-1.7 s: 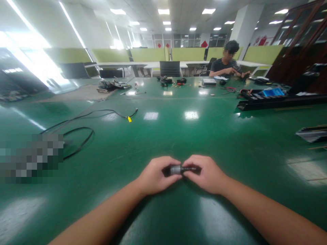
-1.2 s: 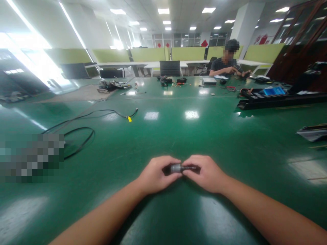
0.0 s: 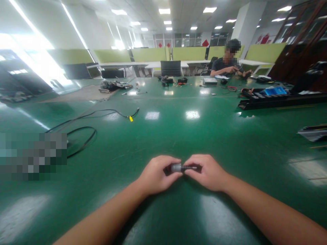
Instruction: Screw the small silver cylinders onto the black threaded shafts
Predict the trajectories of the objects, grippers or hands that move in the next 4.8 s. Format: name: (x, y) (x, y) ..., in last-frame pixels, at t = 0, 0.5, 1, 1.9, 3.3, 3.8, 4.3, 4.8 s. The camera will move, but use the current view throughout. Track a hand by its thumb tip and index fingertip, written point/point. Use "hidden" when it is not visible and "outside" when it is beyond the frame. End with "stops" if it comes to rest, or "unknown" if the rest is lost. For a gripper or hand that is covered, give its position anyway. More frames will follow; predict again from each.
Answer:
black threaded shaft with silver cylinder: (181, 167) (181, 167) (181, 167) (181, 165) (178, 162) (177, 161) stops
left hand: (180, 175)/(181, 164) (181, 174)/(181, 164) (180, 174)/(181, 163) (179, 172)/(180, 161) (176, 168)/(177, 158) (176, 167)/(176, 157) stops
right hand: (187, 172)/(184, 171) (187, 172)/(184, 170) (186, 172)/(185, 170) (187, 169)/(186, 167) (189, 166)/(188, 165) (190, 165)/(189, 164) stops

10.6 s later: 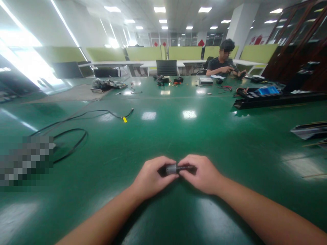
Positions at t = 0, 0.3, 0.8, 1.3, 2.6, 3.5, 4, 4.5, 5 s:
left hand: (176, 176)/(176, 166) (177, 176)/(177, 167) (178, 177)/(177, 168) (177, 177)/(176, 167) (174, 173)/(174, 164) (171, 171)/(171, 161) stops
right hand: (183, 173)/(178, 170) (182, 174)/(179, 171) (183, 175)/(180, 173) (183, 174)/(180, 172) (184, 171)/(183, 170) (184, 169)/(184, 168) stops

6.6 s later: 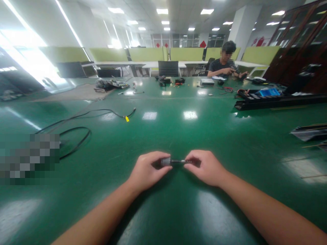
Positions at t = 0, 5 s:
left hand: (170, 167)/(171, 158) (117, 162)/(111, 155)
right hand: (187, 166)/(186, 165) (182, 184)/(175, 173)

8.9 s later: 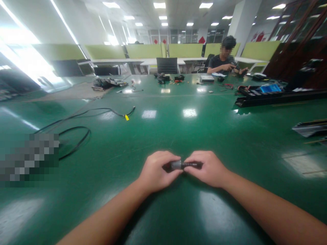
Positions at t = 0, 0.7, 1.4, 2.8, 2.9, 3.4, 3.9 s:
black threaded shaft with silver cylinder: (181, 165) (180, 164) (180, 163) (178, 161) stops
left hand: (181, 170)/(181, 161) (180, 170)/(180, 160) (179, 168)/(179, 159) (177, 166)/(177, 157) stops
right hand: (186, 169)/(184, 167) (187, 167)/(185, 166) (187, 166)/(185, 165) (189, 163)/(187, 162) stops

